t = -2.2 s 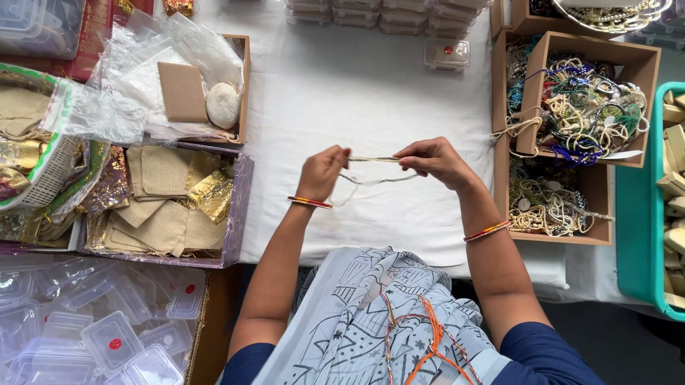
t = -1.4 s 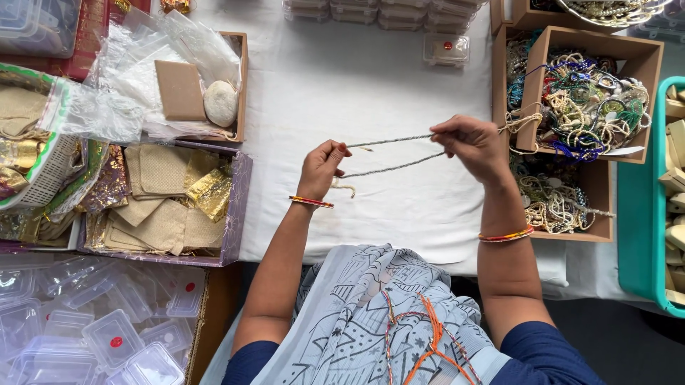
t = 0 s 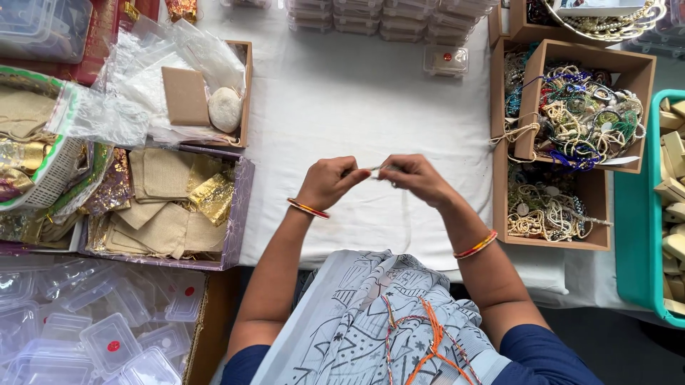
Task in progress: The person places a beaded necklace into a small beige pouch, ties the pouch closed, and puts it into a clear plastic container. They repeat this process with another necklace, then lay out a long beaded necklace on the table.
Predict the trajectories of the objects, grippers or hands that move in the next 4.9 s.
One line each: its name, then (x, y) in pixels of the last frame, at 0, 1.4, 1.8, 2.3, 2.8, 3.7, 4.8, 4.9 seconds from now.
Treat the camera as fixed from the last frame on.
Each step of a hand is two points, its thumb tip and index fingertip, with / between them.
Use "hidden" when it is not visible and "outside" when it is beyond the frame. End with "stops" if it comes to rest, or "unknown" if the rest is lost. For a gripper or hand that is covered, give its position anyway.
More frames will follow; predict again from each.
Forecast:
green beaded necklace: (375, 173) (384, 170) (374, 164) (377, 189) (370, 172) (364, 175) (346, 149) (350, 150)
left hand: (369, 173)/(351, 181) (391, 161)/(387, 146) (375, 163)/(365, 155) (393, 179)/(388, 158) (347, 147)/(324, 144) (368, 165)/(362, 170) (333, 129)/(350, 131) (347, 130)/(350, 128)
right hand: (382, 173)/(379, 177) (379, 167)/(376, 160) (386, 170)/(384, 164) (378, 175)/(373, 168) (386, 160)/(380, 155) (368, 168)/(363, 147) (357, 165)/(352, 177) (353, 168)/(354, 176)

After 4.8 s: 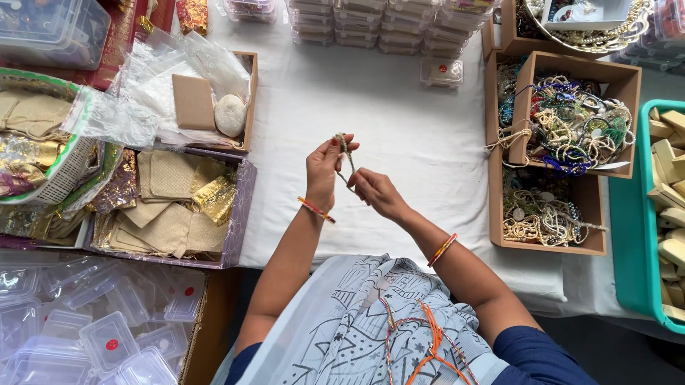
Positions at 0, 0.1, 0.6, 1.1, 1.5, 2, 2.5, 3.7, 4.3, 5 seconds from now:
green beaded necklace: (346, 158) (350, 159) (356, 139) (370, 146) (370, 147) (370, 163) (369, 164) (376, 176) (381, 182) (384, 183)
bunch of clear plastic bags: (115, 119) (115, 119) (115, 119) (115, 119) (115, 119) (115, 119) (115, 119) (115, 119) (126, 127) (135, 118)
left hand: (333, 139)/(350, 140) (346, 139)/(350, 138) (353, 137)/(362, 128) (372, 150)/(372, 150) (373, 149)/(373, 154) (376, 164)/(380, 165) (374, 168)/(369, 166) (301, 144)/(276, 131) (165, 148)/(153, 138) (243, 164)/(218, 126)
right hand: (356, 173)/(352, 186) (352, 177)/(354, 184) (364, 152)/(366, 151) (383, 146)/(386, 142) (374, 166)/(371, 164) (375, 163)/(367, 150) (374, 164)/(369, 155) (380, 163)/(371, 161) (387, 167)/(377, 165) (390, 171)/(380, 168)

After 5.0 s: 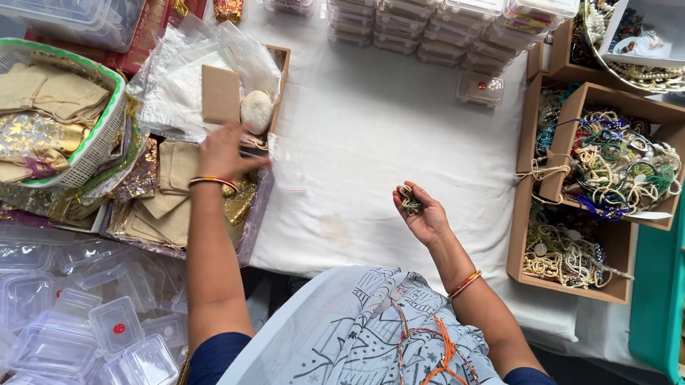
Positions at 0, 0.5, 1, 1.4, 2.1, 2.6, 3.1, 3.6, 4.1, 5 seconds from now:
green beaded necklace: (409, 199) (410, 201) (416, 205) (408, 183) (417, 190) (417, 200) (457, 185) (404, 214) (422, 203) (407, 194)
clear plastic sleeve: hidden hidden (179, 38) (394, 155) (395, 172) (396, 198) (372, 181) (377, 153) (402, 174) (396, 165)
bunch of clear plastic bags: (171, 107) (161, 104) (158, 102) hidden hidden hidden hidden hidden hidden hidden
left hand: (271, 163)/(250, 122) (194, 86)/(173, 74) (180, 50)/(173, 55) (378, 152)/(374, 133) (416, 191)/(411, 170) (396, 168)/(399, 173) (375, 164)/(374, 157) (385, 165)/(382, 167) (403, 189)/(397, 190) (386, 193)/(406, 174)
right hand: (416, 188)/(406, 183) (416, 188)/(406, 185) (423, 193)/(412, 189) (422, 167)/(404, 167) (424, 170)/(418, 172) (410, 185)/(414, 184) (448, 169)/(456, 168) (392, 205)/(395, 200) (413, 184)/(416, 184) (432, 178)/(408, 174)

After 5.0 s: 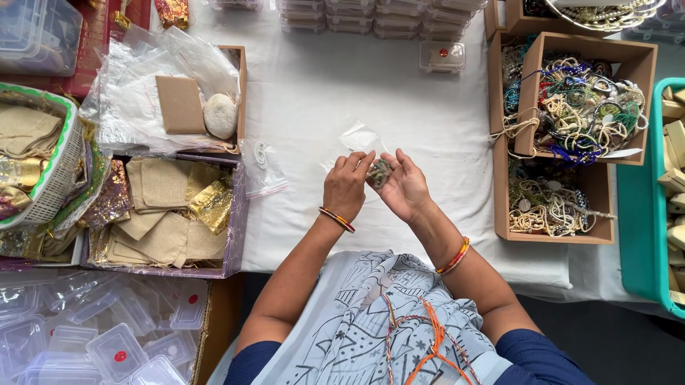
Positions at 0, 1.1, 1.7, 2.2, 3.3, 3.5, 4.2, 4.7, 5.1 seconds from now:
green beaded necklace: (378, 172) (358, 155) (362, 173) (360, 156) (368, 163) (375, 164) (374, 177) (374, 179) (367, 176)
clear plastic sleeve: (362, 144) (383, 152) (381, 150) (383, 123) (374, 156) (380, 160) (374, 173) (374, 177) (367, 175)
left hand: (357, 175)/(372, 152) (341, 160)/(348, 147) (364, 171)/(367, 148) (357, 158)/(362, 150) (354, 150)/(363, 150) (372, 165)/(362, 165) (369, 167)/(366, 162) (359, 165)/(366, 169) (371, 167)/(366, 155)
right hand: (400, 152)/(376, 152) (414, 156)/(410, 155) (420, 149)/(433, 103) (439, 122)/(414, 122) (372, 176)/(376, 160) (378, 166)/(375, 162) (383, 162)/(383, 157) (381, 161)/(378, 162) (372, 174)/(365, 161)

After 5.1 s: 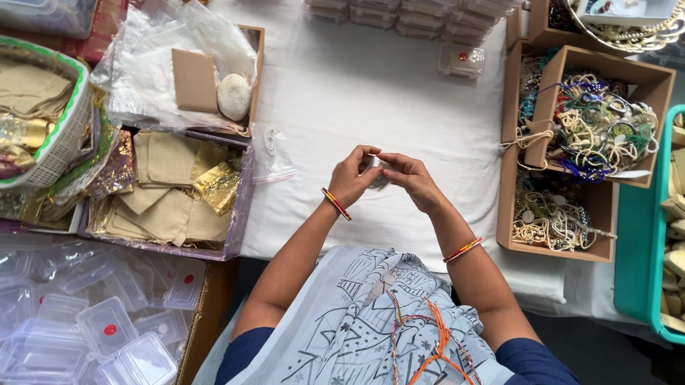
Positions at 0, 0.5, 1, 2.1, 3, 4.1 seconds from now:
green beaded necklace: (377, 174) (375, 175) (393, 172) (397, 180) (384, 174) (380, 187)
clear plastic sleeve: (377, 173) (375, 175) (393, 172) (399, 181) (384, 177) (380, 188)
small beige drawstring pouch: (208, 222) (208, 222) (197, 223) (364, 170) (370, 151) (365, 160)
shiny gold pouch: (217, 187) (217, 187) (218, 191) (219, 168) stops
left hand: (382, 166)/(378, 154) (305, 144)/(292, 131) (208, 218)/(200, 218) (349, 164)/(348, 149) (364, 169)/(366, 166) (372, 168)/(370, 170)
right hand: (382, 174)/(376, 159) (379, 175)/(368, 165) (402, 169)/(394, 162) (403, 183)/(409, 162) (390, 182)/(401, 173) (389, 189)/(375, 176)

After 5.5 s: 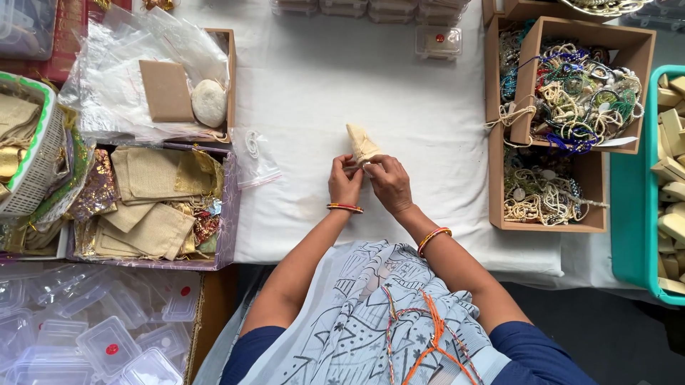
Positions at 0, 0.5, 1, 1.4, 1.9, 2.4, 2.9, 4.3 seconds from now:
clear plastic sleeve: (359, 167) (360, 168) (361, 170) (369, 164) (380, 156) hidden hidden hidden
small beige drawstring pouch: (363, 144) (362, 144) (346, 148) (350, 141) (365, 136) (357, 151) (358, 151) (368, 156)
left hand: (359, 168)/(352, 159) (358, 163)/(361, 154) (351, 171)/(348, 168) (363, 165)/(358, 163) (363, 155)/(360, 151) (362, 171)/(363, 166) (365, 174)/(364, 163) (359, 173)/(355, 164)
right hand: (370, 172)/(368, 165) (369, 172)/(368, 171) (369, 171)/(368, 170) (364, 169)/(368, 169) (375, 156)/(388, 142) (366, 176)/(375, 167) (375, 165)/(381, 159) (378, 171)/(385, 172)

